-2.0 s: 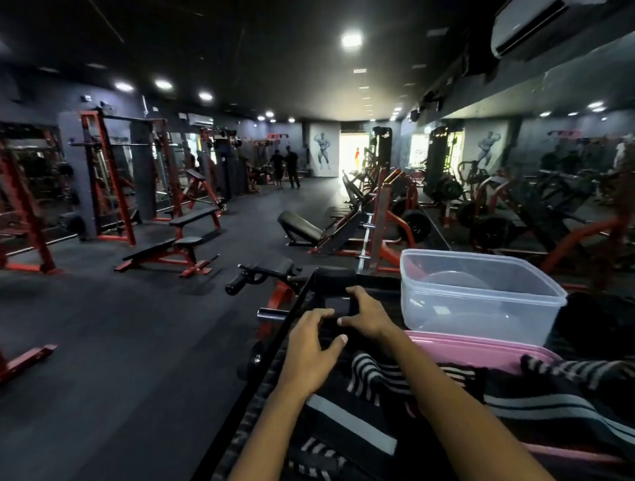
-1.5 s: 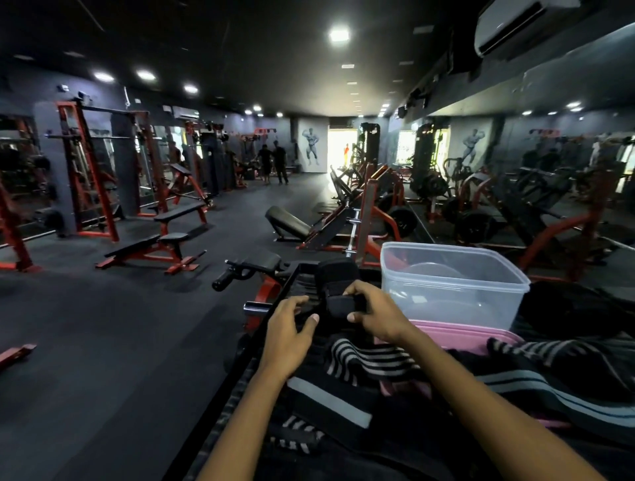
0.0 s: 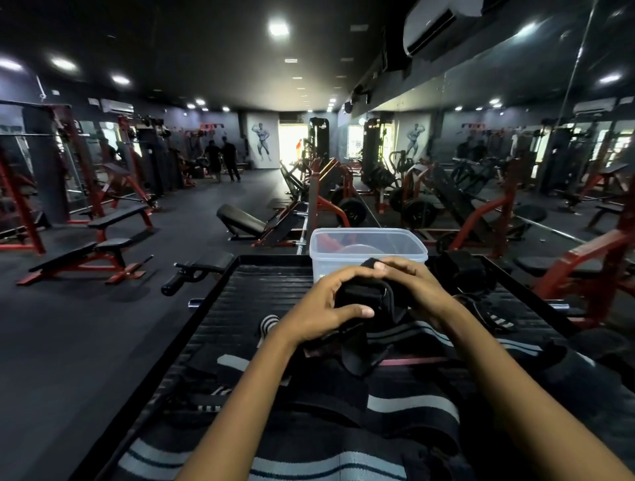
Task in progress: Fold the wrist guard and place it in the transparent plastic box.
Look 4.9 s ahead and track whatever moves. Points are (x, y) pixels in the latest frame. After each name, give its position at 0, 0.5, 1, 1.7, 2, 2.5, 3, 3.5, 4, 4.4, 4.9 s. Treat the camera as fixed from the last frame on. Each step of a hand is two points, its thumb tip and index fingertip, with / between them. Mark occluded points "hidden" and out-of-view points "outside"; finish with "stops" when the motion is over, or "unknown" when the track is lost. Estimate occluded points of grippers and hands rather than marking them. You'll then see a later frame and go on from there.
black wrist guard with logo: (369, 300) (379, 299) (375, 316) (391, 331) (385, 324) (384, 325) (373, 324) (361, 327) (372, 317) (374, 321) (364, 321)
left hand: (371, 311)/(379, 275) (377, 324)/(365, 270) (378, 357)/(378, 292) (369, 346)/(364, 289) (371, 347)/(367, 291) (374, 349)/(370, 292) (375, 347)/(356, 285) (378, 351)/(366, 291) (354, 345)/(349, 295) (337, 332)/(352, 312) (333, 329)/(346, 317)
right hand: (376, 267)/(367, 265) (396, 284)/(412, 287) (383, 299)/(388, 301) (405, 321)/(395, 311) (414, 306)/(418, 314) (405, 306)/(407, 312) (378, 310)/(394, 308) (356, 335)/(382, 318) (402, 308)/(413, 317) (419, 311)/(418, 308) (393, 309)/(386, 308)

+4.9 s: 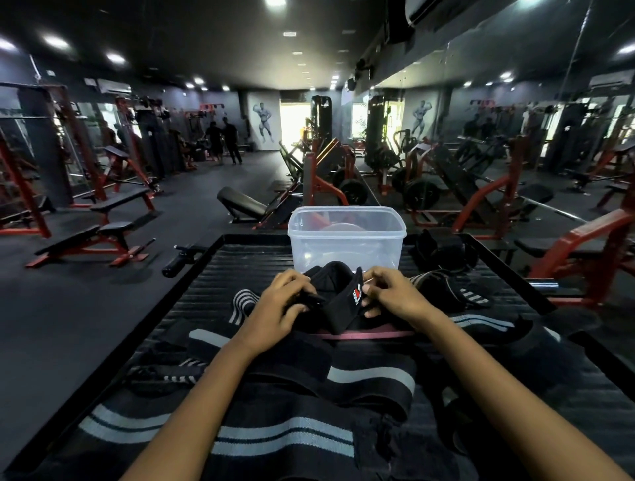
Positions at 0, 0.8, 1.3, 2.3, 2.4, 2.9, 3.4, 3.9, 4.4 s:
black wrist guard with logo: (332, 297) (328, 263) (314, 277) (319, 289) (318, 289) (325, 293) (326, 288) (323, 284) (315, 287)
left hand: (301, 304)/(313, 292) (311, 283)/(303, 250) (315, 287)/(301, 265) (330, 328)/(314, 253) (328, 325)/(317, 258) (330, 324)/(326, 265) (337, 325)/(325, 256) (332, 319)/(295, 252) (338, 327)/(294, 268)
right hand: (363, 284)/(357, 284) (332, 319)/(331, 295) (340, 298)/(346, 289) (350, 291)/(352, 281) (347, 291)/(351, 282) (328, 300)/(354, 282) (317, 296)/(345, 269) (310, 304)/(330, 269) (312, 313)/(322, 270)

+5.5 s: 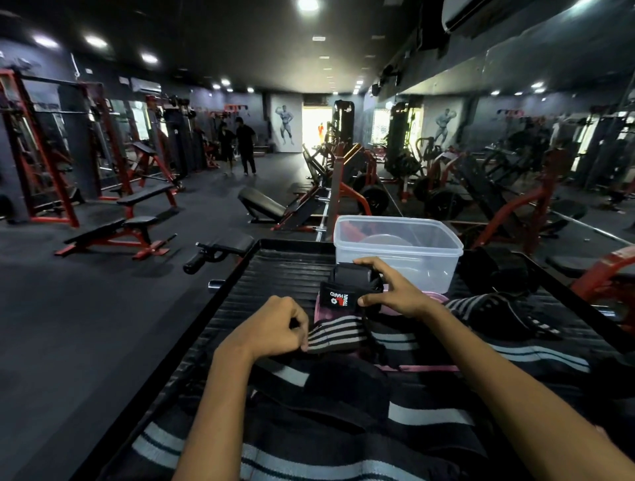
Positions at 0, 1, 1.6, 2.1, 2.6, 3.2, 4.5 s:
black wrist guard with logo: (498, 272) (498, 272) (501, 269) (497, 256) (452, 325) (441, 319) (491, 350)
left hand: (292, 331)/(308, 349) (439, 334)/(439, 310) (429, 331)/(437, 312) (433, 310)/(427, 291) (432, 325)/(418, 308) (429, 332)/(424, 311) (474, 368)/(466, 304)
right hand: (363, 305)/(356, 267) (496, 276)/(506, 267) (500, 264)/(525, 252) (507, 263)/(524, 224) (500, 352)/(486, 307) (410, 294)/(427, 296) (529, 336)/(511, 334)

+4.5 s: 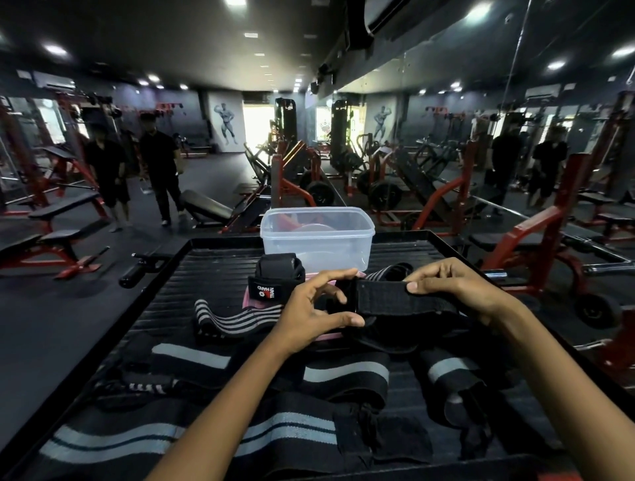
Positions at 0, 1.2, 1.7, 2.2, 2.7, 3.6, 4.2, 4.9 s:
black wrist guard with logo: (382, 308) (350, 305) (343, 293) (336, 308) (331, 301) (337, 306) (340, 312) (339, 304)
left hand: (362, 323)/(358, 273) (327, 295)/(328, 260) (317, 301)/(324, 277) (310, 296)/(322, 278) (324, 293)/(311, 274) (338, 332)/(319, 282) (339, 335)/(326, 283) (335, 319)/(322, 285)
right hand: (408, 292)/(398, 294) (347, 263)/(356, 271) (353, 231)/(361, 228) (360, 318)/(364, 301) (352, 307)/(350, 294) (325, 270)/(328, 285) (345, 302)/(332, 284) (344, 325)/(338, 286)

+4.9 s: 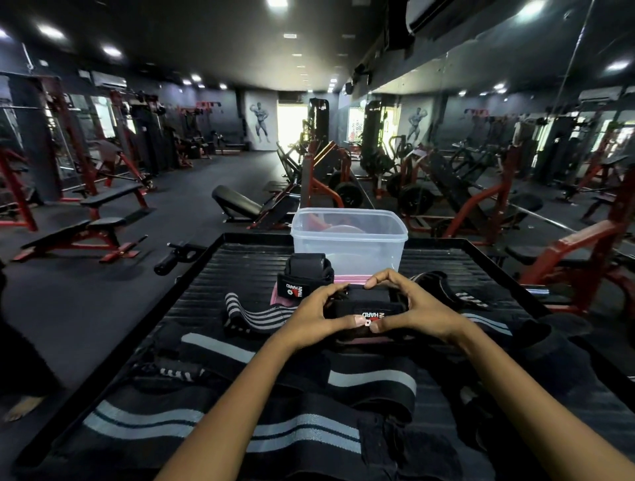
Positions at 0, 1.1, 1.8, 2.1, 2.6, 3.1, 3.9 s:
black wrist guard with logo: (368, 309) (360, 267) (359, 275) (360, 273) (360, 275) (360, 277) (373, 209)
left hand: (364, 324)/(351, 288) (358, 343)/(348, 301) (356, 343)/(349, 304) (356, 329)/(347, 303) (312, 287)/(291, 253) (310, 296)/(293, 259) (308, 285)/(291, 263)
right hand: (373, 331)/(368, 291) (365, 283)/(365, 253) (360, 288)/(366, 259) (365, 281)/(369, 258) (361, 290)/(362, 261) (363, 290)/(361, 263) (375, 214)/(379, 187)

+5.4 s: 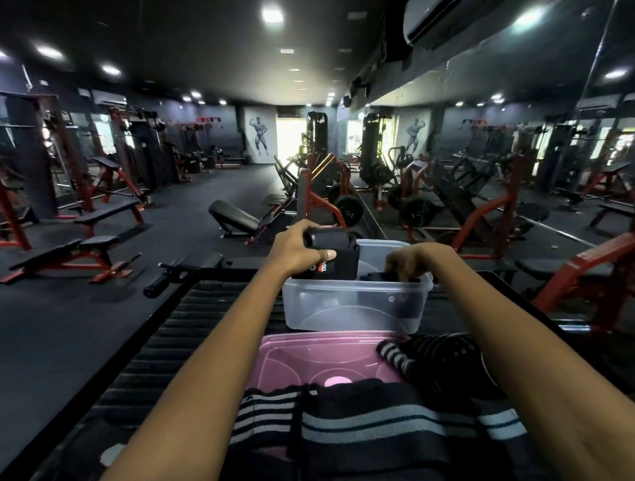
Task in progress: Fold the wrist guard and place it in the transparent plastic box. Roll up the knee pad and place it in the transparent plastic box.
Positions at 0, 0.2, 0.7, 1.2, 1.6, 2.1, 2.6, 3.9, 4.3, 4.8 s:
black wrist guard with logo: (331, 255) (332, 259) (327, 287) (332, 284) (343, 274) (345, 276) (341, 273) (323, 298) stops
black wrist guard with logo: (390, 288) (388, 285) (387, 289) (384, 284) (378, 275) (375, 275) (369, 274) (382, 298) stops
black knee wrap with two grey stripes: (407, 423) (407, 423) (407, 423) (407, 423) (407, 423) (407, 423) (407, 423) (387, 442) (395, 451) (384, 452)
left hand: (334, 254)/(320, 227) (336, 262)/(323, 238) (320, 292)/(329, 273) (330, 294)/(337, 266) (343, 276)/(347, 255) (339, 278)/(344, 246) (334, 266)/(338, 267) (300, 386)/(308, 372) (289, 373)/(307, 353) (335, 380)/(347, 378)
right hand: (399, 293)/(399, 287) (397, 288)/(390, 278) (395, 291)/(390, 279) (390, 279)/(386, 266) (388, 268)/(388, 260) (394, 262)/(390, 252) (385, 270)/(381, 276) (319, 460)/(339, 378) (314, 385)/(302, 359) (288, 469)/outside

